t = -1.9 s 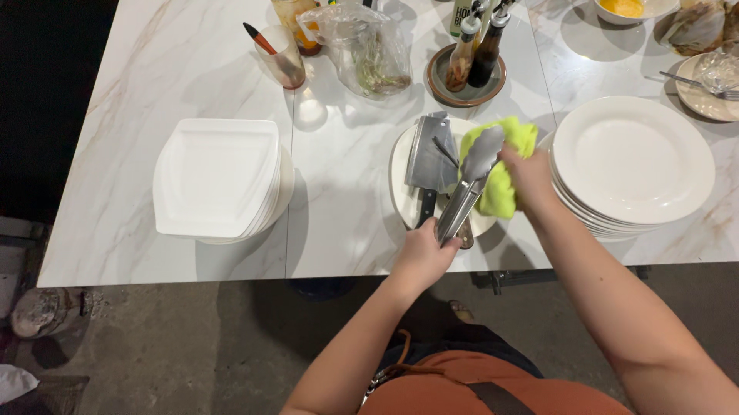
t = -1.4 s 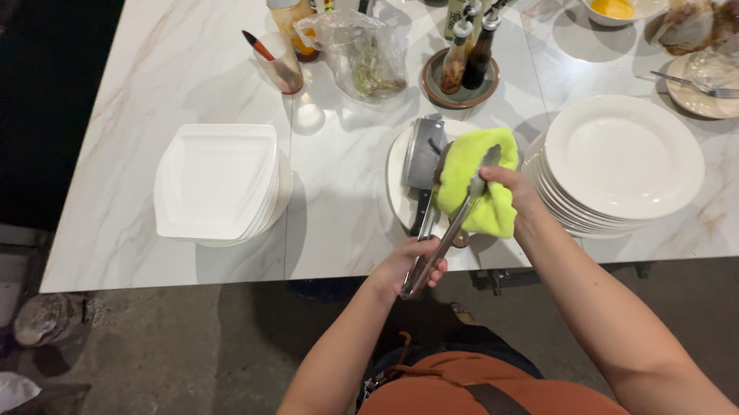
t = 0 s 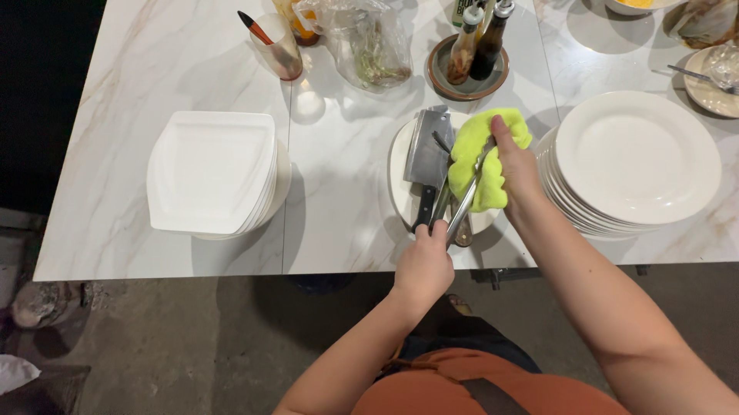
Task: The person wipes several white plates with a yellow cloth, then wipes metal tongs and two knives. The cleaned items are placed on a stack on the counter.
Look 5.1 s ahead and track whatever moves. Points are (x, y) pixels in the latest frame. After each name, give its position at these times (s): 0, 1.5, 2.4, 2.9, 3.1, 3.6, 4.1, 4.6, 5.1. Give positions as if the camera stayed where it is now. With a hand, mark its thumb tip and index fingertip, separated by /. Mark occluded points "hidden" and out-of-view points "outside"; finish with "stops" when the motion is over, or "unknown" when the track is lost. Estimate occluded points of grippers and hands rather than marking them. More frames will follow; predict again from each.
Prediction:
yellow cloth: (485, 158) (546, 138) (508, 166) (494, 142) (495, 145) (552, 119) (526, 141) (509, 146) (512, 166)
large metal tongs: (460, 196) (452, 173) (483, 178) (457, 192) (463, 197) (471, 191) (468, 186) (481, 193) (468, 182)
left hand: (442, 250)/(441, 233) (431, 243)/(434, 229) (437, 243)/(439, 221) (433, 243)/(436, 228) (437, 254)/(440, 236) (435, 254)/(436, 242) (443, 258)/(449, 249) stops
right hand: (498, 118)/(484, 131) (538, 136)/(548, 119) (505, 152)/(491, 144) (483, 184)/(486, 143) (483, 182)/(485, 146) (555, 111)/(562, 87) (528, 132)/(538, 114) (509, 175)/(511, 156) (529, 141)/(516, 136)

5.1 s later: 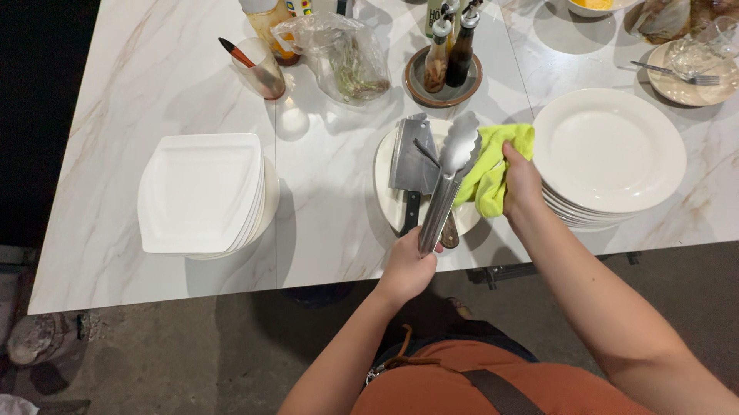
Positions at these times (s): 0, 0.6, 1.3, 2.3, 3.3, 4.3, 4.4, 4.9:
yellow cloth: (494, 167) (502, 192) (526, 180) (688, 207) (574, 233) (532, 225) (510, 215) (482, 205)
large metal tongs: (448, 184) (482, 194) (483, 203) (599, 142) stops
small serrated metal tongs: (428, 156) (428, 156) (428, 156) (428, 156) (449, 164) (483, 172) (491, 187) (449, 185)
left hand: (425, 258)/(435, 249) (449, 261)/(441, 239) (441, 272)/(443, 257) (564, 184)/(547, 160) (468, 190)/(462, 186) (469, 192)/(472, 193) (471, 204)/(471, 206) (442, 207)/(446, 208)
right hand: (508, 142)/(496, 138) (520, 143)/(507, 154) (519, 185)/(514, 176) (693, 203)/(717, 188) (578, 230)/(583, 212) (537, 212)/(533, 201) (516, 192)/(509, 185) (467, 184)/(468, 178)

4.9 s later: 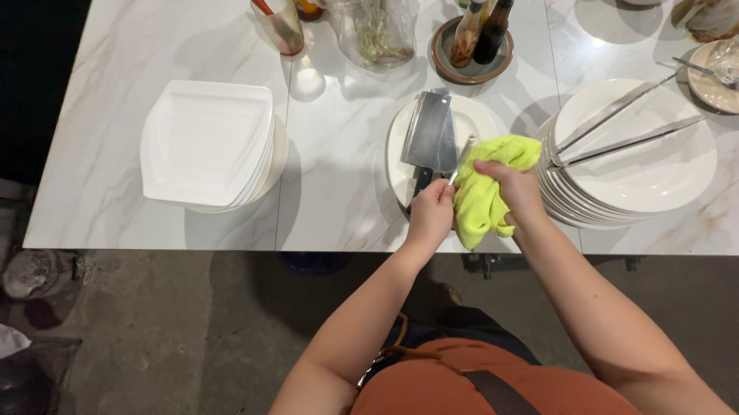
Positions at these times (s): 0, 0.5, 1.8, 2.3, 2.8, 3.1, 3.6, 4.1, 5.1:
yellow cloth: (492, 188) (489, 177) (476, 158) (500, 166) (473, 188) (466, 193) (475, 178) (462, 180) (481, 199)
small serrated metal tongs: (462, 163) (447, 180) (448, 189) (454, 186) (458, 199) (455, 200) (444, 201) (440, 206) (451, 198)
left hand: (450, 187)/(454, 189) (445, 184)/(451, 184) (434, 207)/(445, 210) (435, 206)/(448, 211) (440, 213)/(449, 222) (438, 212)/(448, 220) (432, 214)/(443, 221) (432, 225)/(427, 221) (439, 220)/(436, 214)
right hand: (479, 165)/(481, 158) (482, 139)/(475, 138) (461, 175)/(458, 164) (501, 148)/(496, 137) (470, 169)/(471, 158) (455, 192)/(458, 171) (477, 183)/(484, 153) (468, 199)/(457, 176) (488, 197)/(488, 176)

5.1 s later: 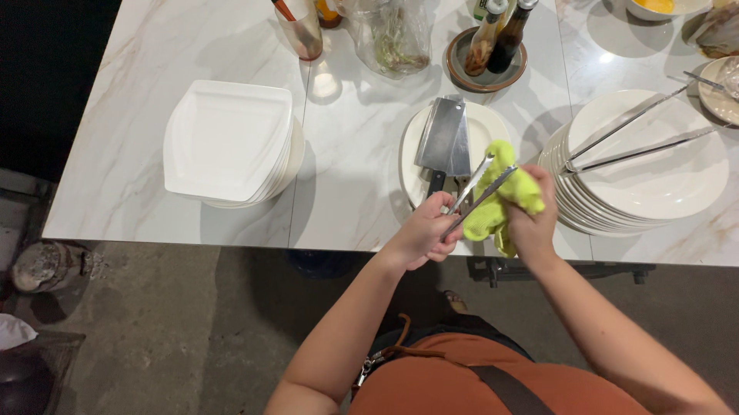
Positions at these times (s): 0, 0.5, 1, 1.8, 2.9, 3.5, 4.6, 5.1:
yellow cloth: (501, 199) (493, 219) (504, 198) (494, 185) (464, 203) (484, 199) (483, 196) (477, 196)
small serrated metal tongs: (475, 196) (473, 185) (464, 180) (479, 179) (475, 166) (468, 184) (470, 160) (451, 158)
left hand: (460, 218)/(457, 212) (454, 210)/(458, 203) (455, 204)/(462, 204) (456, 195)/(460, 208) (444, 197)/(455, 212) (446, 201)/(454, 212) (454, 180)/(444, 176) (443, 172)/(445, 173)
right hand: (508, 198)/(509, 176) (501, 212)/(509, 186) (488, 216)/(505, 193) (513, 159)/(502, 149) (468, 211)/(464, 191) (494, 205)/(487, 191) (462, 181)/(460, 174) (483, 166)/(460, 170)

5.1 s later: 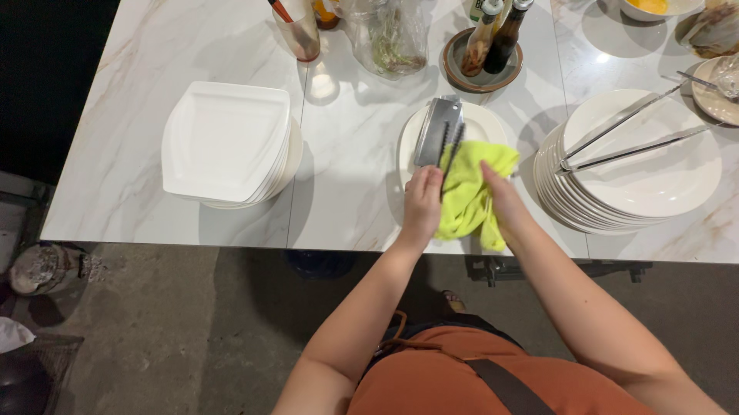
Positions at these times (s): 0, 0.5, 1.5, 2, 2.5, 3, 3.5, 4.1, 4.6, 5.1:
yellow cloth: (473, 194) (458, 231) (511, 209) (682, 200) (687, 213) (687, 207) (585, 180) (503, 138) (449, 145) (462, 139)
small serrated metal tongs: (448, 156) (419, 147) (488, 160) (570, 147) (653, 124) (648, 148) stops
black-handled cleaver: (434, 141) (434, 141) (434, 141) (434, 141) (434, 141) (434, 141) (447, 150) (440, 142) (455, 136) (446, 158)
left hand: (440, 170)/(442, 171) (419, 155)/(438, 152) (484, 157)/(505, 162) (565, 167)/(559, 147) (619, 158)/(630, 137) (601, 156)/(595, 128) (450, 193)/(430, 180) (435, 192)/(426, 185) (434, 205)/(423, 195) (430, 213)/(420, 204)
right hand: (479, 163)/(457, 167) (446, 220)/(443, 207) (494, 197)/(502, 180) (697, 178)/(728, 169) (701, 193)/(723, 189) (697, 187)/(724, 179) (610, 163)/(598, 148) (497, 153)/(511, 126) (450, 164)/(430, 140) (456, 152)/(459, 129)

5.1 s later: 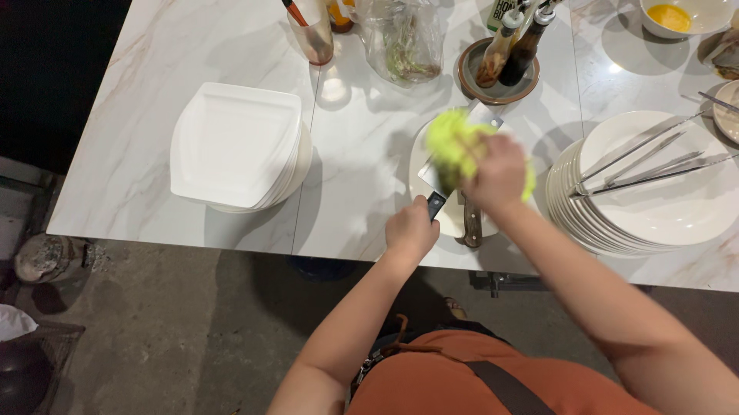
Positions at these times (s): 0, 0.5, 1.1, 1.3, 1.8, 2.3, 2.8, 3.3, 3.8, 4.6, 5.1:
yellow cloth: (468, 150) (485, 131) (524, 132) (438, 170) (473, 120) (441, 173) (481, 124) (472, 187) (463, 196) (483, 219) (503, 218)
black-handled cleaver: (450, 167) (457, 177) (423, 175) (440, 167) (454, 186) (463, 162) (467, 188) (436, 144) (435, 130) (459, 115) (483, 112)
left hand: (432, 222)/(423, 213) (437, 230)/(425, 220) (418, 212)/(424, 203) (420, 216)/(429, 211) (427, 243)/(435, 232) (430, 233)/(433, 230) (436, 245)/(445, 234) (431, 191)/(436, 195) (445, 178)/(437, 175) (468, 160)/(470, 153) (487, 161)/(489, 162)
right hand: (461, 163)/(465, 140) (482, 145)/(474, 122) (540, 117)/(535, 109) (441, 194)/(435, 165) (465, 132)/(468, 107) (437, 193)/(434, 167) (470, 134)/(476, 115) (495, 149)/(474, 155) (457, 164)/(446, 166) (459, 200)/(453, 183) (477, 202)/(484, 193)

